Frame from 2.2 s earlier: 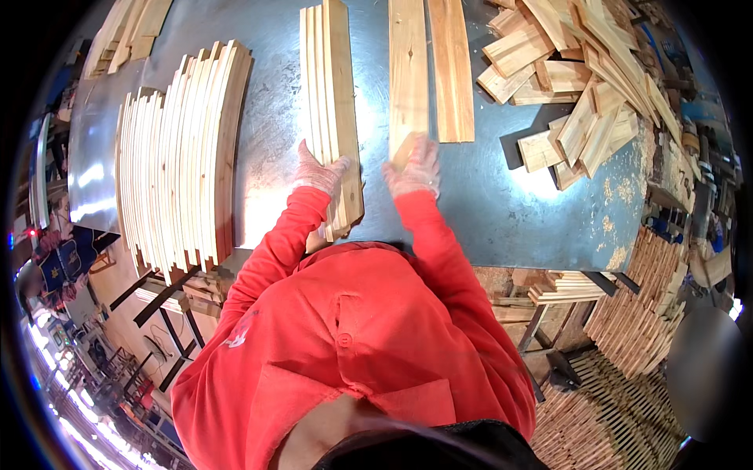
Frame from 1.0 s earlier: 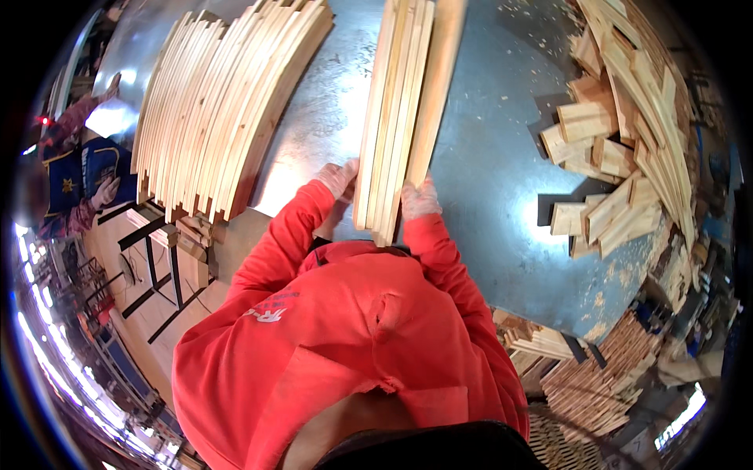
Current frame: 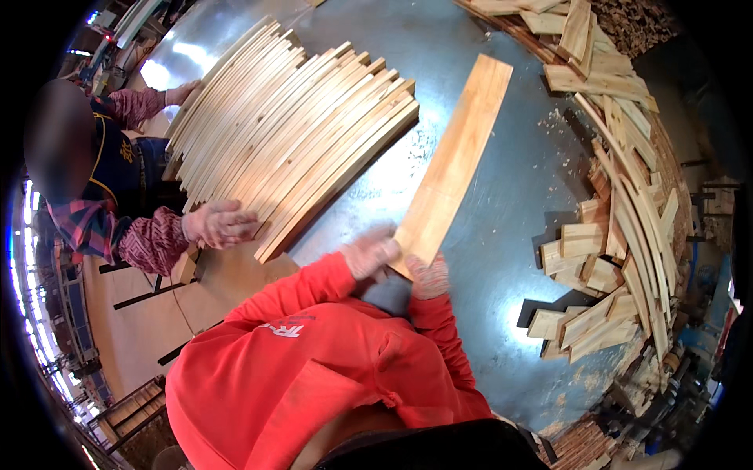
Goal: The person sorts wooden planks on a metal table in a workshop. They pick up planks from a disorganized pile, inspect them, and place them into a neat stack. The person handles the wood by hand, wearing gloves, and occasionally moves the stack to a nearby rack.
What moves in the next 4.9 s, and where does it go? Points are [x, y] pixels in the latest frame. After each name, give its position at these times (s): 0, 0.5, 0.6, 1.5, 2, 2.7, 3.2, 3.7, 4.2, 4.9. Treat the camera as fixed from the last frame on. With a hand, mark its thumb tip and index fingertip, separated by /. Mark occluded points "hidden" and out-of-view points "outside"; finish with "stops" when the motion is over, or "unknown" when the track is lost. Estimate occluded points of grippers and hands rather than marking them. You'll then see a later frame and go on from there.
orange-toned wooden plank: [456, 161] outside outside outside hidden hidden hidden hidden hidden hidden
pale plank with small knots: hidden [598, 127] [598, 127] [598, 127] [498, 149] [384, 211] hidden hidden hidden hidden
tan wooden plank: hidden [563, 108] [563, 108] [563, 108] [514, 168] [451, 203] [398, 202] hidden hidden hidden
pale wooden plank: hidden hidden hidden [585, 131] [488, 217] hidden hidden hidden hidden hidden
pale wooden plank: hidden hidden hidden hidden hidden hidden [441, 227] [403, 180] hidden hidden
stack of planks on edge: hidden hidden hidden hidden hidden hidden [378, 189] [355, 157] [370, 145] [387, 139]
yellowish wooden plank: hidden hidden hidden hidden hidden hidden hidden [543, 164] [545, 147] hidden
pale wooden plank: hidden hidden hidden hidden hidden hidden [586, 250] [586, 250] [586, 250] [513, 204]
left hand: [397, 240]/[400, 231] [324, 13]/[324, 3] outside [531, 145]/[538, 166] [459, 182]/[456, 186] [376, 220]/[384, 222] [372, 227]/[374, 219] [340, 205]/[325, 181] [342, 209]/[331, 165] [370, 202]/[345, 153]
right hand: [408, 254]/[420, 240] [449, 212]/[476, 194] [471, 218]/[494, 198] [600, 135]/[612, 138] [491, 248]/[519, 217] [378, 237]/[403, 228] [375, 256]/[418, 234] [369, 219]/[399, 205] [481, 174]/[525, 180] [500, 206]/[534, 218]

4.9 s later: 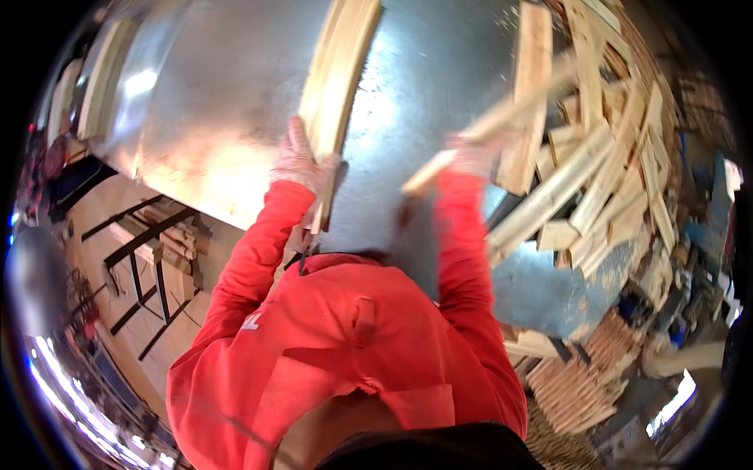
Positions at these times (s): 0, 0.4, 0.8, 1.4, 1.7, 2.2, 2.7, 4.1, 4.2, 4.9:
stack of planks on edge: [333, 88] [330, 95] [285, 101] stops
rough-ended wooden plank: [529, 94] [532, 112] [494, 156] [496, 293] [594, 357] [520, 362] hidden hidden hidden hidden
orange-toned wooden plank: hidden hidden hidden hidden hidden hidden hidden [451, 124] [464, 110] [444, 94]
plank with dark knots: hidden hidden hidden hidden hidden hidden hidden [570, 60] [516, 95] [479, 121]
left hand: [337, 159]/[293, 118] [331, 161]/[292, 119] [269, 177]/[240, 137] [486, 254]/[524, 255] [545, 369]/[553, 350] [520, 173]/[495, 139] [471, 151]/[467, 135] [463, 175]/[455, 177] [472, 167]/[472, 167] [468, 173]/[466, 164]
right hand: [477, 124]/[517, 129] [506, 124]/[551, 119] [504, 167]/[500, 156] [526, 339]/[513, 305] [494, 322]/[528, 348] [500, 356]/[501, 364] [522, 364]/[523, 371] [549, 134]/[573, 120] [516, 168]/[542, 141] [561, 79]/[594, 89]

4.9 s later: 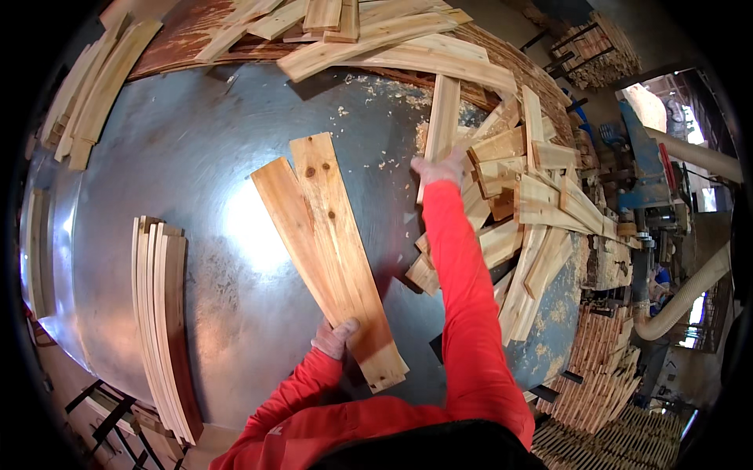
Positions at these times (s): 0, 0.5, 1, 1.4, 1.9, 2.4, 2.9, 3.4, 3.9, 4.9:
orange-toned wooden plank: [300, 247] [256, 272] [254, 286] [252, 282] [257, 278] [247, 288] [213, 289] [206, 296] [197, 289] [206, 309]
plank with dark knots: [344, 258] [296, 287] [289, 290] [286, 286] [289, 283] [276, 294] [242, 296] [230, 306] [219, 306] [267, 310]
reddish wooden plank: hidden [301, 125] [283, 111] [346, 109] [405, 54] hidden hidden hidden hidden hidden
pale wooden plank: [441, 127] [322, 177] [322, 177] [322, 177] [322, 177] [316, 176] [336, 263] [338, 172] [396, 251] hidden
tan wooden plank: hidden hidden hidden hidden hidden hidden [306, 190] [306, 190] [253, 189] [200, 311]
left hand: [350, 320]/[348, 306] [292, 340]/[290, 329] [293, 361]/[286, 344] [289, 369]/[286, 351] [290, 367]/[290, 353] [280, 367]/[278, 351] [255, 363]/[255, 348] [233, 372]/[235, 353] [223, 360]/[218, 340] [237, 367]/[205, 348]
right hand: [416, 161]/[458, 148] [423, 362]/[443, 337] [335, 188]/[365, 134] [398, 173]/[422, 122] [395, 92]/[441, 73] [310, 217]/[340, 182] [279, 87]/[318, 65] [350, 216]/[369, 176] [299, 235]/[320, 179] [245, 382]/[242, 357]

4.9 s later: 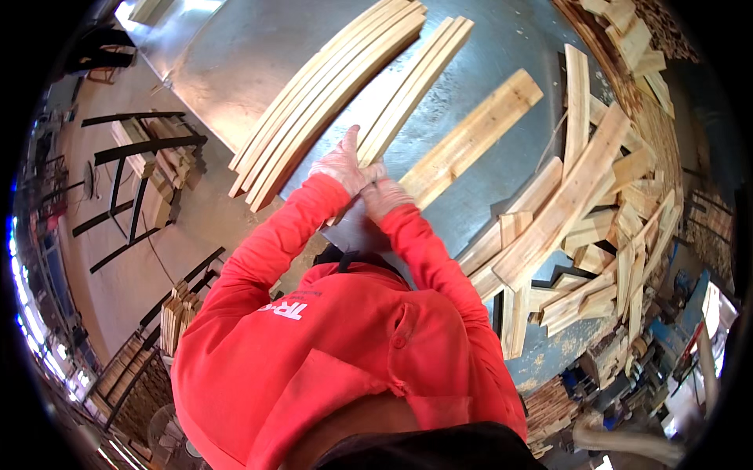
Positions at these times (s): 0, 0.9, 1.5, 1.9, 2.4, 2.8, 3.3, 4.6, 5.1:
stack of planks on edge: [320, 94] [322, 95] [291, 69] stops
plank with dark knots: [471, 139] [471, 139] [471, 139] [449, 136] [441, 146] [470, 147] [504, 182] [195, 348] [157, 316]
left hand: [380, 163]/[352, 129] [262, 98]/[259, 108] [279, 121]/[263, 73] [397, 227]/[396, 172] [388, 192]/[424, 185] [423, 238]/[429, 200] [402, 264]/[410, 229] [214, 327]/[216, 332] [156, 291]/[165, 299]
right hand: [364, 182]/[375, 162] [305, 144]/[355, 110] [413, 151]/[473, 147] [435, 165]/[488, 159] [503, 242]/[548, 238] [457, 250]/[490, 230] [539, 154]/[546, 140] [471, 195]/[491, 179] [410, 192]/[414, 171]

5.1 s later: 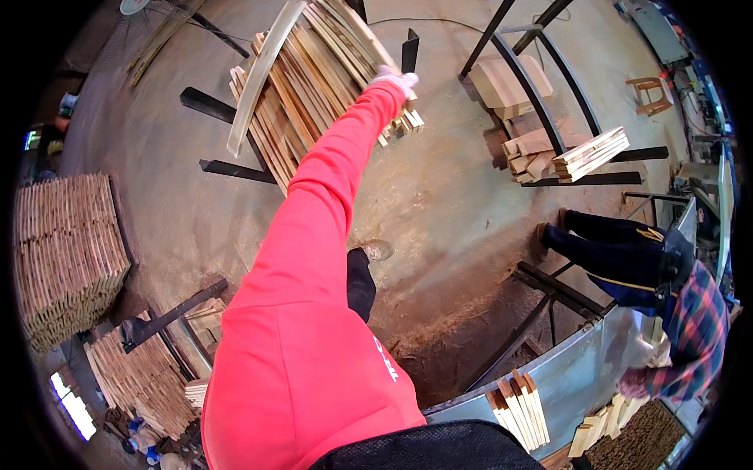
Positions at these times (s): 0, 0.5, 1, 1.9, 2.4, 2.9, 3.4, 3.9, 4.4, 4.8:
whitish wooden plank: [261, 73] [263, 64] [234, 86] [232, 122] [302, 117] hidden hidden hidden hidden hidden
light tan wooden plank: hidden hidden hidden hidden hidden hidden outside outside [414, 467] [424, 467]
left hand: [414, 74]/[387, 71] [253, 111]/[234, 88] [226, 84]/[221, 86] [220, 118]/[258, 96] [296, 119]/[305, 128] [309, 128]/[313, 130] [414, 459]/[432, 450] [398, 469]/outside [393, 458]/[427, 453] [415, 460]/[423, 449]
right hand: [427, 444]/[439, 448] [416, 395]/[426, 389] [279, 179]/[265, 167] [318, 120]/[312, 98] [341, 127]/[340, 108] [405, 339]/[412, 330] outside outside outside outside

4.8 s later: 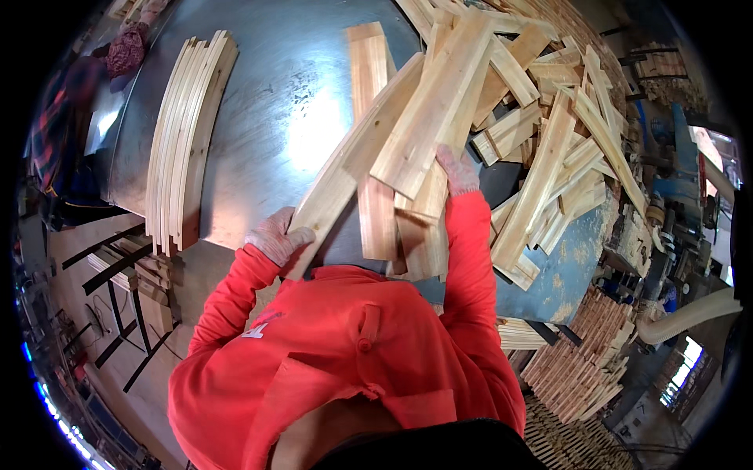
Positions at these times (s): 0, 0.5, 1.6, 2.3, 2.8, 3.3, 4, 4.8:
light tan wooden plank: [347, 164] [357, 110] [281, 157] [248, 148] [234, 143] stops
pair of wide pale planks: [433, 108] [398, 129] hidden hidden hidden hidden hidden hidden
yellowish wooden plank: hidden hidden [331, 135] [321, 135] [313, 122] [183, 26] hidden hidden
pinkish wooden plank: hidden hidden hidden [371, 105] [371, 105] [361, 100] [369, 124] [393, 160]
pale knotty plank: hidden hidden [404, 147] [404, 147] [404, 147] [404, 147] [404, 147] [328, 162]
left hand: [313, 232]/[304, 217] [357, 183]/[338, 159] [266, 197]/[258, 181] [243, 211]/[211, 196] [228, 203]/[209, 189] [181, 81]/[181, 89] [206, 17]/[209, 11] [337, 179]/[327, 172]
right hand: [439, 144]/[441, 137] [377, 192]/[402, 179] [318, 226]/[336, 178] [326, 155]/[329, 136] [319, 152]/[320, 128] [335, 137]/[341, 125] [352, 213]/[389, 176] [376, 228]/[399, 215]

